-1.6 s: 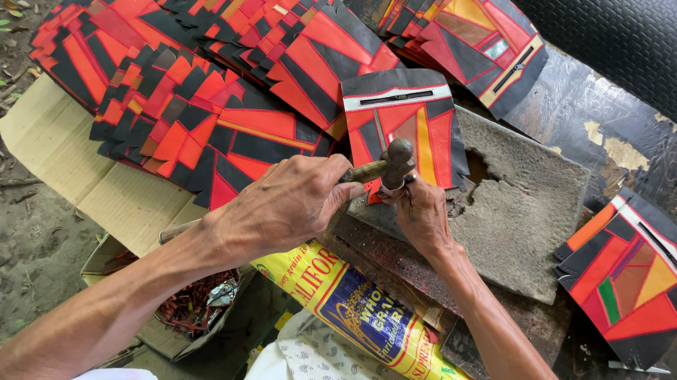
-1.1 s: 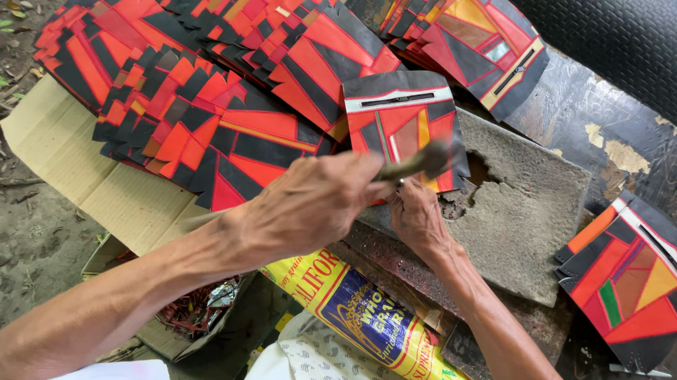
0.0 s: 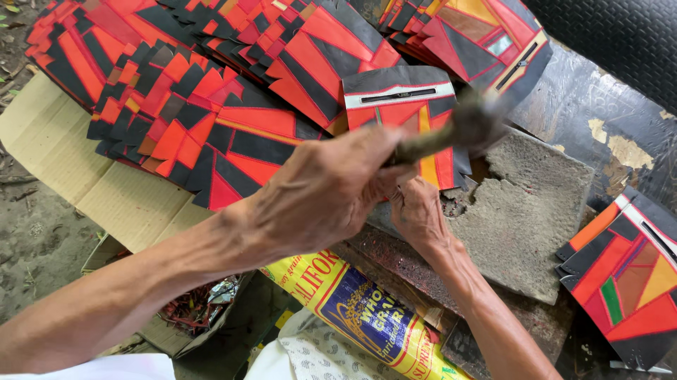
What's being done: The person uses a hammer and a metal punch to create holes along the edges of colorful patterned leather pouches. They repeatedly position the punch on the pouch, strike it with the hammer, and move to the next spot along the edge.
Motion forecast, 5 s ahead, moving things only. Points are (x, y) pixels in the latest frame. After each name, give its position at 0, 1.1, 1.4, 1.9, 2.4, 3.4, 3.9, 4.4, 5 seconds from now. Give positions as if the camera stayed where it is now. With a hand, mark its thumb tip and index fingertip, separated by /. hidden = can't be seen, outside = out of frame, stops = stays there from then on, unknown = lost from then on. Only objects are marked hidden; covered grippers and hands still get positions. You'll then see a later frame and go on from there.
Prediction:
ball-peen hammer with wooden handle: (421, 146) (428, 113) (349, 161) (305, 118) (348, 79) (371, 81) (353, 167) (412, 131) (376, 165)
slim metal hole punch: hidden hidden (411, 176) (334, 243) (408, 218) (406, 188) stops
patchwork leather pouch panel with white zipper strip and yellow stripe: (405, 121) (405, 121) (405, 121) (391, 139) (385, 151) (405, 135) (408, 120) stops
left hand: (414, 174)/(390, 160) (410, 162)/(402, 143) (350, 182)/(332, 171) (325, 138)/(316, 121) (342, 104)/(340, 83) (378, 98)/(350, 95) (354, 184)/(336, 178) (392, 175)/(389, 141) (372, 185)/(349, 176)
right hand: (388, 182)/(386, 177) (390, 181)/(389, 177) (406, 169)/(401, 178) (325, 255)/(324, 259) (402, 218)/(396, 213) (405, 190)/(402, 190) (395, 189)/(397, 186) (396, 190)/(391, 183) (408, 183)/(399, 180)

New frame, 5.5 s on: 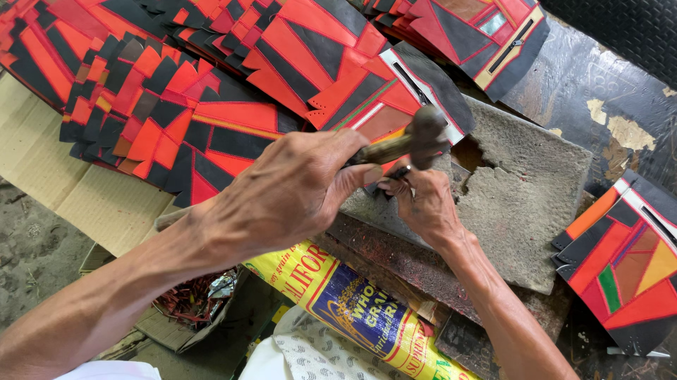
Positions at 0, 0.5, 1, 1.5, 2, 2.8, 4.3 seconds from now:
ball-peen hammer with wooden handle: (386, 151) (369, 159) (366, 159) (384, 164) (371, 157) (392, 164) (322, 118)
left hand: (382, 177)/(366, 161) (362, 181)/(344, 170) (361, 180)/(341, 170) (382, 183)/(360, 171) (363, 178)/(344, 169) (389, 182)/(371, 168) (336, 136)/(308, 143)
right hand: (394, 180)/(389, 177) (397, 173)/(393, 162) (397, 170)/(393, 165) (392, 178)/(386, 170) (400, 169)/(397, 165) (394, 174)/(395, 174) (390, 177)/(389, 176)

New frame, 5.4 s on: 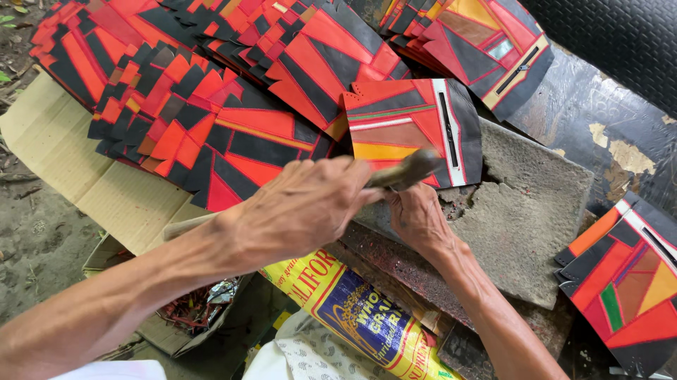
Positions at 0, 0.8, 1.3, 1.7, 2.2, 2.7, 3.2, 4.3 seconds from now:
ball-peen hammer with wooden handle: (386, 176) (373, 168) (374, 167) (366, 165) (403, 142) (364, 163) (406, 134) (332, 183)
slim metal hole punch: (394, 189) (393, 185) (390, 185) (401, 181) (395, 183) (403, 178) (398, 178) hidden
patchwork leather pouch panel with white zipper strip and yellow stripe: (410, 133) (410, 133) (410, 133) (410, 133) (410, 133) (410, 133) (410, 133) (414, 188)
left hand: (378, 197)/(356, 183) (367, 190)/(343, 181) (372, 184)/(344, 176) (363, 186)/(332, 179) (403, 168)/(398, 134) (360, 183)/(331, 174) (394, 167)/(380, 150) (358, 198)/(352, 174)
right hand: (385, 187)/(382, 181) (397, 182)/(391, 176) (388, 184)/(387, 175) (401, 179)/(395, 175) (388, 182)/(388, 176) (404, 175)/(400, 174) (392, 180)/(392, 175) (451, 201)/(455, 195)

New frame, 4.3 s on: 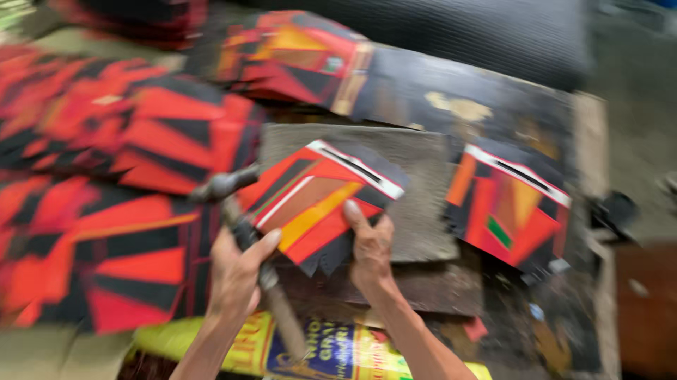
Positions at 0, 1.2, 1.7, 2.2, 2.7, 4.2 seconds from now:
ball-peen hammer with wooden handle: (245, 234) (276, 226) (236, 208) (248, 204) (249, 205) (245, 221)
slim metal hole punch: hidden hidden hidden (446, 143) (350, 213) (315, 214)
patchwork leather pouch panel with white zipper strip and yellow stripe: (317, 206) (507, 200) stops
patchwork leather pouch panel with cream zipper strip and green patch: (307, 63) (321, 61) (323, 201) (289, 179) (283, 173) (248, 178)
left hand: (276, 236)/(262, 217) (298, 238)/(292, 230) (256, 197)/(249, 187) (270, 208)/(248, 195) (275, 210)/(254, 199) (255, 235)/(240, 239)
right hand: (356, 201)/(361, 192) (358, 95)/(354, 88) (386, 183)/(358, 177) (444, 131)/(434, 142) (348, 212)/(348, 209) (311, 215)/(313, 214)

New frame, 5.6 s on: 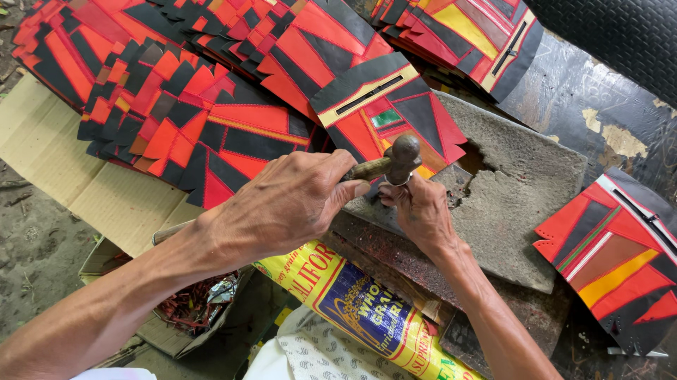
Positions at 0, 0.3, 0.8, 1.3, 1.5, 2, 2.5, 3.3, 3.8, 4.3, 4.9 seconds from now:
ball-peen hammer with wooden handle: (367, 170) (401, 140) (368, 165) (395, 148) (409, 158) (368, 164) (400, 150) (347, 170) (344, 160) (346, 161) (400, 136)
left hand: (365, 191)/(338, 183) (397, 168)/(394, 151) (361, 184)/(333, 180) (393, 176)/(374, 164) (407, 178)/(390, 157) (363, 183)/(335, 178) (398, 176)/(376, 163) (345, 182)/(326, 178) (343, 172)/(322, 175) (341, 178)/(326, 177) (393, 168)/(385, 146)
right hand: (392, 183)/(389, 177) (384, 188)/(388, 184) (396, 177)/(391, 169) (389, 185)/(389, 178) (391, 187)/(392, 184) (400, 174)/(394, 169) (398, 180)/(395, 176) (404, 173)/(402, 177) (397, 186)/(397, 189) (394, 188)/(394, 188) (385, 194)/(382, 190)

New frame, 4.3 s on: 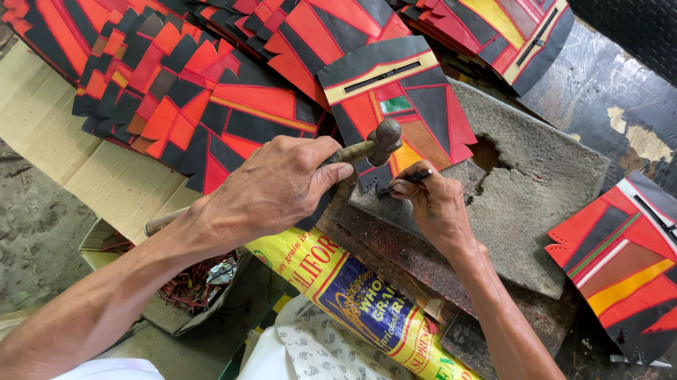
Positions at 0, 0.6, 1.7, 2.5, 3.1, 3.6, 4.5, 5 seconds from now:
ball-peen hammer with wooden handle: (354, 152) (419, 133) (420, 146) (375, 162) (389, 167) (379, 161) (340, 137) (333, 85)
slim metal hole punch: (407, 180) (403, 182) hidden (404, 176) (398, 181) (405, 176) (414, 176) (487, 221)
patchwork leather pouch panel with cream zipper strip and green patch: (398, 114) (398, 114) (398, 114) (398, 114) (398, 114) (398, 114) (398, 114) (386, 145)
left hand: (348, 170)/(332, 168) (409, 168)/(401, 141) (407, 187)/(397, 148) (365, 186)/(336, 179) (383, 187)/(357, 175) (372, 182)/(343, 177) (351, 154)/(326, 148) (339, 113)/(336, 96)
right hand: (401, 181)/(402, 181) (391, 186)/(389, 182) (396, 181)/(395, 180) (405, 174)/(398, 171) (392, 177)/(391, 168) (407, 173)/(399, 170) (411, 170)/(404, 173) (489, 219)/(476, 214)

